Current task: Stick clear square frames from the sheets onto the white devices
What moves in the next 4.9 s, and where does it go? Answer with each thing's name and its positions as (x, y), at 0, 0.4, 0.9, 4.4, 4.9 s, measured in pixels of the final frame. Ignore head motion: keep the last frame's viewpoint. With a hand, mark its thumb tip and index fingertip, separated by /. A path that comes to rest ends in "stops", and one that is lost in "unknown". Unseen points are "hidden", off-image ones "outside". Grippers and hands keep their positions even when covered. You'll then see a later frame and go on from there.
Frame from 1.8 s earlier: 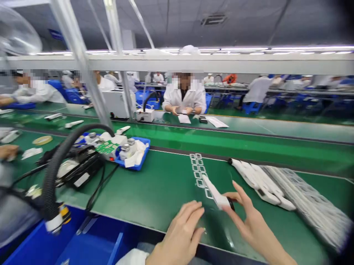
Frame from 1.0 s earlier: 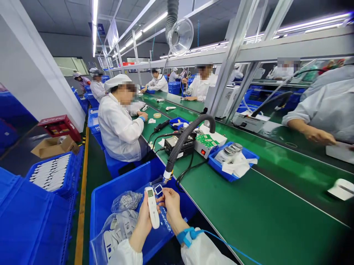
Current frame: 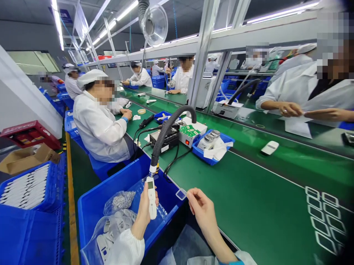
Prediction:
white handheld thermometer: (152, 198) (185, 229) (208, 248) hidden hidden
clear square frame: (181, 194) (215, 222) (216, 225) hidden hidden
left hand: (147, 181)/(156, 187) (182, 207)/(192, 222) (208, 222)/(217, 241) unknown
right hand: (187, 190)/(188, 197) (222, 215)/(223, 226) (226, 220)/(224, 231) unknown

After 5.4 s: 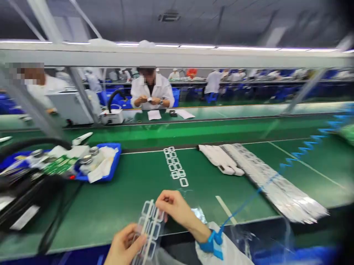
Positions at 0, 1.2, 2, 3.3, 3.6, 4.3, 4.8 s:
long sheet of square frames: (149, 232) (126, 225) (124, 221) (143, 200) (141, 204) (149, 210) (154, 209)
clear square frame: hidden hidden hidden hidden hidden (152, 173) (160, 178)
left hand: (148, 233)/(145, 237) (132, 204)/(132, 212) (124, 191)/(125, 187) (130, 165)/(132, 163) (130, 171)/(133, 168) (144, 176)/(144, 176) (152, 178)/(153, 180)
right hand: (152, 203)/(158, 207) (134, 191)/(135, 190) (129, 191)/(124, 194) unknown

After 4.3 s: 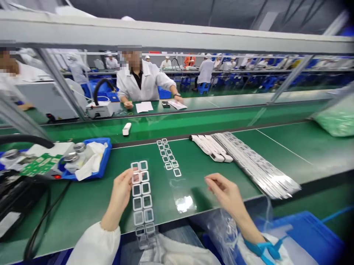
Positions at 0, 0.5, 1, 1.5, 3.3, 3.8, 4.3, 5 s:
long sheet of square frames: (143, 202) (150, 201) (148, 203) (141, 189) hidden (144, 178) stops
white handheld thermometer: hidden hidden hidden (201, 144) outside outside outside outside
clear square frame: (144, 166) (153, 171) (154, 174) hidden hidden outside (107, 260) outside
left hand: (135, 170)/(136, 169) (143, 171)/(146, 173) (145, 169)/(147, 171) (134, 147)/(132, 146) outside outside outside outside
right hand: (206, 179)/(205, 181) (157, 165)/(157, 167) (160, 168)/(159, 173) (206, 149)/(206, 139) outside outside/(97, 263) (106, 247)/(119, 245) (88, 262)/(104, 260)

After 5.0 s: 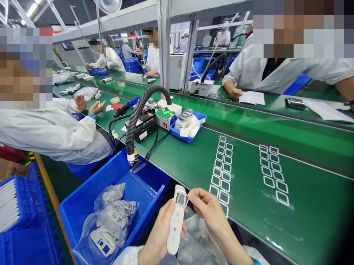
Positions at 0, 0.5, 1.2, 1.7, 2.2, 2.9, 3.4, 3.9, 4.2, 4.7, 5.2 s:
long sheet of square frames: (222, 174) (222, 174) (222, 174) (222, 174) (222, 174) (222, 174) (225, 163) (225, 163) (227, 160) stops
white handheld thermometer: (176, 220) (177, 220) (192, 215) (236, 181) (299, 128) (281, 123) hidden hidden hidden hidden hidden
clear square frame: (182, 199) (182, 199) (196, 200) (244, 186) hidden hidden hidden hidden hidden hidden hidden
clear square frame: hidden hidden hidden hidden hidden hidden (225, 138) (225, 138) (226, 138) (225, 136) (233, 135)
left hand: (175, 198)/(186, 209) (177, 198)/(185, 207) (200, 202)/(199, 212) (226, 162)/(227, 172) (221, 135)/(224, 134) (219, 136)/(223, 134) (217, 134)/(223, 132) (218, 135)/(223, 132) (223, 132)/(225, 130) (222, 133)/(225, 134) (221, 132)/(224, 133)
right hand: (188, 191)/(189, 199) (188, 198)/(184, 198) (198, 189)/(193, 189) (249, 191)/(241, 184) (294, 134)/(300, 138) (236, 138)/(234, 138) (234, 138)/(232, 138) (233, 139)/(231, 139) (235, 135)/(235, 140) (231, 132)/(230, 136) (240, 133)/(238, 139)

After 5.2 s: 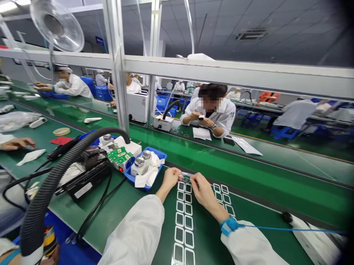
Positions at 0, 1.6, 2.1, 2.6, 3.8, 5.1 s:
long sheet of square frames: (184, 217) (186, 232) stops
white handheld thermometer: hidden (283, 245) outside outside outside outside
clear square frame: (187, 179) (279, 196) outside outside outside outside
left hand: (179, 172)/(182, 174) outside/(157, 251) outside outside outside outside
right hand: (192, 178)/(192, 183) (274, 229)/(280, 205) outside outside outside outside

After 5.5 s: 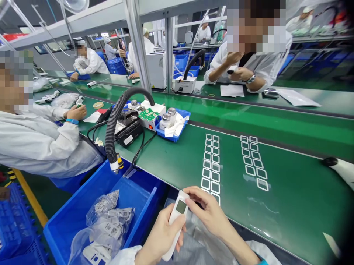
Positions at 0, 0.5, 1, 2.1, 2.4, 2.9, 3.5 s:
long sheet of square frames: (211, 166) (211, 166) (211, 166) (209, 168) (212, 166) (197, 161) (198, 163)
white handheld thermometer: (175, 224) (210, 189) (286, 121) hidden hidden hidden hidden
clear square frame: (181, 207) (224, 189) (291, 125) hidden hidden hidden hidden
left hand: (187, 212)/(184, 220) (209, 171)/(210, 176) (206, 133)/(210, 130) (210, 127)/(209, 133) (212, 125)/(213, 130) (209, 124)/(206, 130) (206, 124)/(202, 131)
right hand: (186, 198)/(180, 193) (232, 194)/(224, 186) (283, 129)/(288, 130) (220, 130)/(221, 137) (225, 125)/(226, 136) (224, 125)/(222, 129) (222, 129)/(221, 134)

